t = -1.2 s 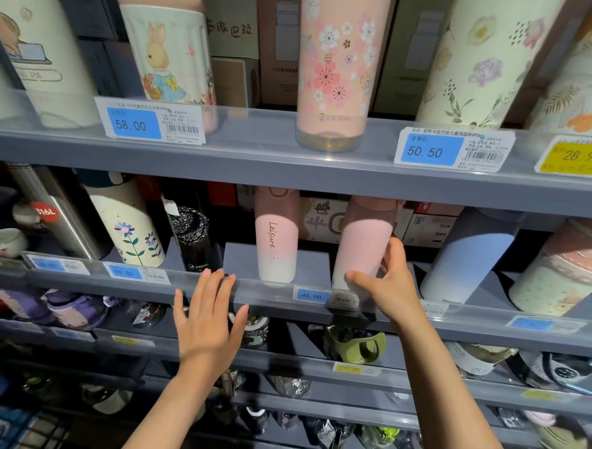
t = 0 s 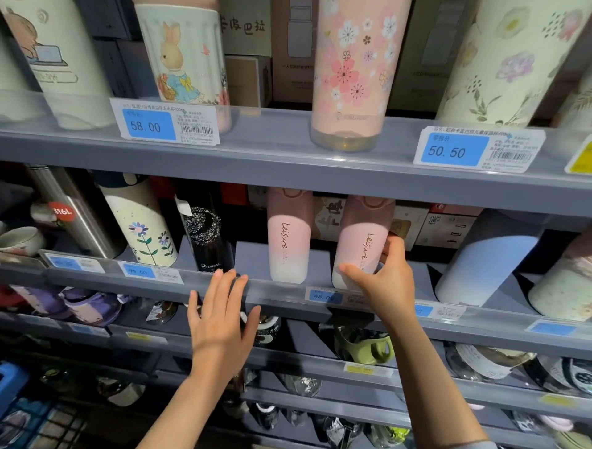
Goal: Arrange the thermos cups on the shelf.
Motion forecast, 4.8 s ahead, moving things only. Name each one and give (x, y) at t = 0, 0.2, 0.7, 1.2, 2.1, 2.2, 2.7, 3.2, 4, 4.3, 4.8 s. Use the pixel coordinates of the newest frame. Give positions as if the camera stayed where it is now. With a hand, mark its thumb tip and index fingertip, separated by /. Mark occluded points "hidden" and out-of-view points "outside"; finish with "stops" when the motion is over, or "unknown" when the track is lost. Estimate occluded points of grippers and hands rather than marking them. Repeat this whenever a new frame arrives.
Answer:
blue Leisure thermos: (490, 256) (490, 256) (490, 256) (490, 256) (474, 255) (470, 254) (467, 253) (464, 253) (440, 250) (440, 251) (440, 257)
left hand: (253, 305)/(242, 279) (252, 306)/(239, 278) (274, 316)/(259, 278) (390, 337)/(375, 289) (397, 337)/(374, 289) (396, 337)/(374, 290) (392, 335)/(375, 290) (395, 333)/(377, 290) (393, 326)/(377, 290) (392, 329)/(376, 292) (531, 349)/(513, 304)
right hand: (341, 264)/(376, 241) (340, 264)/(374, 238) (395, 289)/(433, 273) (475, 277)/(509, 243) (459, 283)/(481, 255) (446, 280)/(479, 254) (445, 280)/(472, 253) (448, 285)/(473, 254) (418, 273)/(454, 259) (420, 279)/(454, 249) outside

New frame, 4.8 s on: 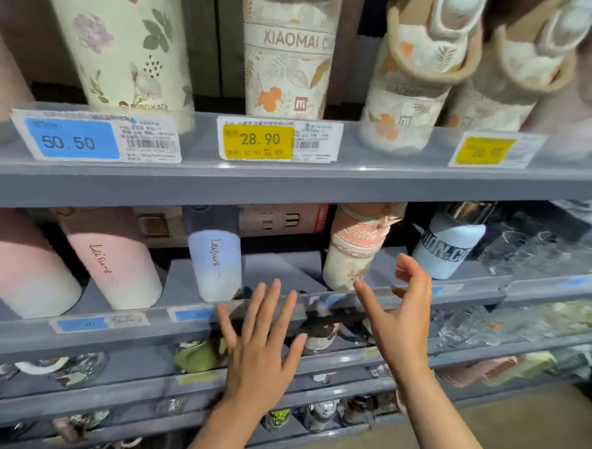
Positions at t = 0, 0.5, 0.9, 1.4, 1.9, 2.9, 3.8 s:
pink and cream bunny cup: (357, 244) (360, 243) (345, 244) stops
light blue bottle with steel cap: (450, 241) (450, 241) (450, 241) (450, 241) (450, 241) (448, 244) (465, 242)
left hand: (300, 328)/(288, 287) (301, 325)/(288, 287) (300, 327)/(288, 289) (335, 325)/(318, 287) (355, 317)/(331, 288) (352, 315)/(330, 287) (299, 318)/(279, 288)
right hand: (356, 283)/(395, 254) (338, 263)/(368, 238) (317, 259)/(361, 237) (451, 254)/(487, 238) (443, 250)/(471, 226) (422, 244)/(465, 230) (319, 264)/(351, 232)

